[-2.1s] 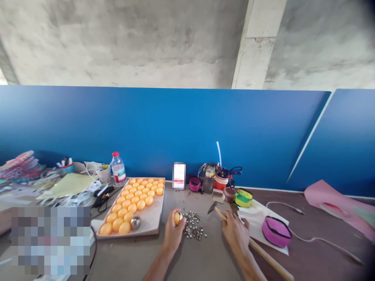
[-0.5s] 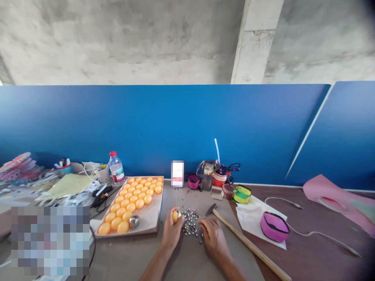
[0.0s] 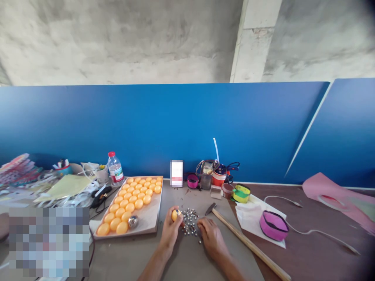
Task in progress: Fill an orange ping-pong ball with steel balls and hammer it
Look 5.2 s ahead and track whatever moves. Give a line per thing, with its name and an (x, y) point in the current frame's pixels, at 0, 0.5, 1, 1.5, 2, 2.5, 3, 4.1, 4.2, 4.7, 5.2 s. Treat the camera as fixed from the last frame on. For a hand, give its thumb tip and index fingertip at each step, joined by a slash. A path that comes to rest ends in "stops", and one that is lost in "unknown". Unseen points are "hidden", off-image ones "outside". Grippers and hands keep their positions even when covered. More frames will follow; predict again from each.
orange ping-pong ball with metal studs: (175, 215) (178, 213) (179, 211) (183, 213) (190, 218) (190, 220) (191, 221) (192, 224) (192, 221) (184, 212) (180, 209)
left hand: (182, 214)/(179, 208) (180, 213)/(178, 203) (178, 211)/(179, 205) (182, 212)/(185, 213) (190, 220)/(191, 214) (192, 222)/(193, 216) (193, 225)/(192, 219) (195, 228)/(193, 221) (194, 225)/(193, 219) (183, 213)/(185, 211) (178, 210)/(180, 205)
right hand: (201, 224)/(197, 230) (202, 223)/(198, 228) (201, 222)/(198, 223) (198, 224)/(198, 225) (197, 225)/(198, 226) (196, 224)/(197, 225) (196, 225)/(197, 227) (196, 224)/(200, 230) (197, 223)/(200, 228) (204, 228)/(200, 221) (184, 247)/(183, 250)

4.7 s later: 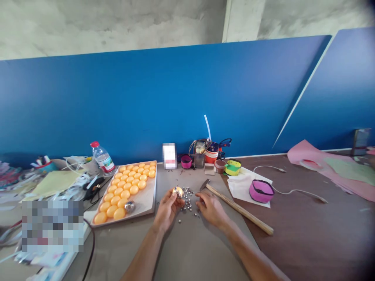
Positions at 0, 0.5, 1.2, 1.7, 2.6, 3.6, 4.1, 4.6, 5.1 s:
orange ping-pong ball with metal studs: (178, 192) (174, 190) (176, 190) (179, 194) (185, 199) (186, 201) (186, 201) (187, 200) (182, 195)
small steel ball: hidden hidden (186, 207) (190, 201) (191, 200) hidden hidden hidden hidden
left hand: (177, 193)/(179, 191) (172, 191)/(174, 186) (174, 192)/(175, 188) (178, 194)/(179, 189) (186, 201)/(187, 193) (190, 204)/(188, 195) (190, 206)/(188, 196) (190, 206)/(188, 195) (183, 197)/(182, 190)
right hand: (199, 203)/(195, 197) (181, 222)/(180, 224) (190, 210)/(186, 213) (192, 204)/(191, 206) (193, 202)/(194, 204) (192, 203)/(193, 204) (192, 202)/(194, 204) (192, 202)/(194, 205) (196, 198)/(195, 197)

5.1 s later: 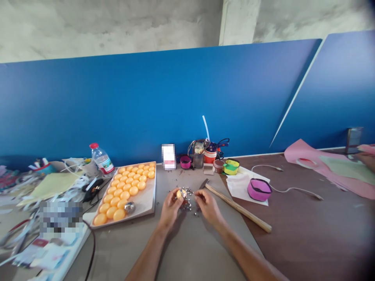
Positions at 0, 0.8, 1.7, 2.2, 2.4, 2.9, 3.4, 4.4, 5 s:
orange ping-pong ball with metal studs: (181, 194) (178, 194) (178, 195) (179, 196) (180, 196) (183, 197) stops
left hand: (183, 196)/(182, 189) (178, 194)/(179, 190) (178, 194)/(180, 192) (179, 196)/(180, 192) (181, 197)/(181, 191) (184, 199)/(184, 191) (186, 201)/(185, 191) (191, 205)/(189, 195) (190, 202)/(187, 194)
right hand: (196, 197)/(194, 196) (197, 204)/(196, 203) (194, 202)/(191, 205) (195, 200)/(193, 199) (194, 199)/(194, 200) (194, 200)/(194, 201) (191, 200)/(193, 202) (191, 202)/(193, 205) (192, 199)/(195, 202)

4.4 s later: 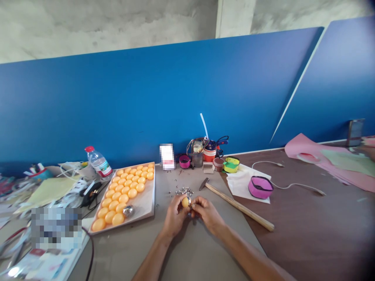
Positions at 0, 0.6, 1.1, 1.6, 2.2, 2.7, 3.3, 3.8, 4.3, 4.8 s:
orange ping-pong ball with metal studs: (186, 202) (185, 200) (177, 196) (175, 196) (173, 195) (170, 196) (171, 196) (172, 192) (173, 194) (172, 196)
wooden-handled hammer: (235, 204) (235, 204) (235, 204) (233, 203) (209, 204) (206, 206) stops
left hand: (191, 207)/(188, 197) (190, 204)/(187, 195) (179, 199)/(178, 194) (172, 195)/(175, 191) (169, 192)/(174, 190) (166, 192)/(174, 191) (168, 192)/(175, 194) (169, 192)/(176, 196) (170, 193)/(175, 193) (170, 192)/(172, 188)
right hand: (191, 204)/(193, 207) (192, 200)/(195, 203) (216, 192)/(215, 186) (215, 188)/(212, 186) (198, 201)/(191, 195) (195, 203)/(187, 198) stops

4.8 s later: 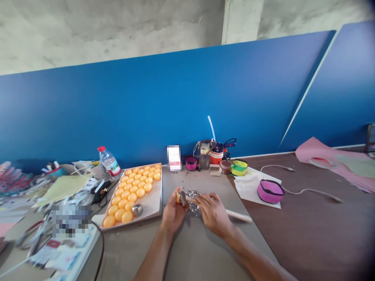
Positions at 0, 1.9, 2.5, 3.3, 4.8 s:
orange ping-pong ball with metal studs: (180, 196) (181, 197) (184, 197) (191, 199) (192, 202)
wooden-handled hammer: (216, 208) (237, 205) stops
left hand: (178, 192)/(180, 188) (178, 191)/(181, 191) (181, 193)/(184, 190) (189, 198)/(192, 194) (193, 202)/(194, 197)
right hand: (203, 203)/(196, 198) (210, 203)/(209, 207) (199, 201)/(200, 204) (196, 206)/(196, 207) (198, 207)/(200, 208)

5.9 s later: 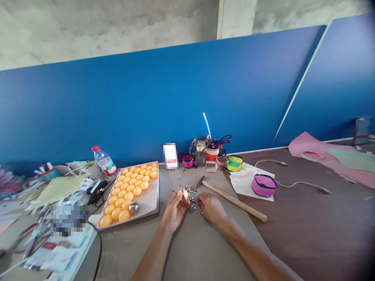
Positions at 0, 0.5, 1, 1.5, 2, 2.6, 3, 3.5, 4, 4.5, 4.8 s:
small steel ball: hidden hidden (202, 197) (201, 195) (196, 199) (193, 199) hidden hidden hidden hidden hidden
left hand: (181, 193)/(184, 191) (180, 193)/(183, 191) (180, 192)/(182, 191) (180, 193)/(182, 191) (183, 194)/(186, 191) (190, 199)/(191, 193) (191, 200)/(192, 194) (191, 200)/(191, 193) (192, 202)/(190, 194) (185, 195)/(188, 193) (179, 192)/(185, 196)
right hand: (200, 201)/(199, 204) (198, 200)/(195, 203) (206, 200)/(201, 199) (205, 200)/(203, 200) (196, 200)/(196, 200) (194, 202)/(194, 203) (195, 202)/(195, 205) (195, 202)/(196, 205) (195, 202)/(197, 204) (204, 192)/(204, 194) (216, 193)/(216, 189)

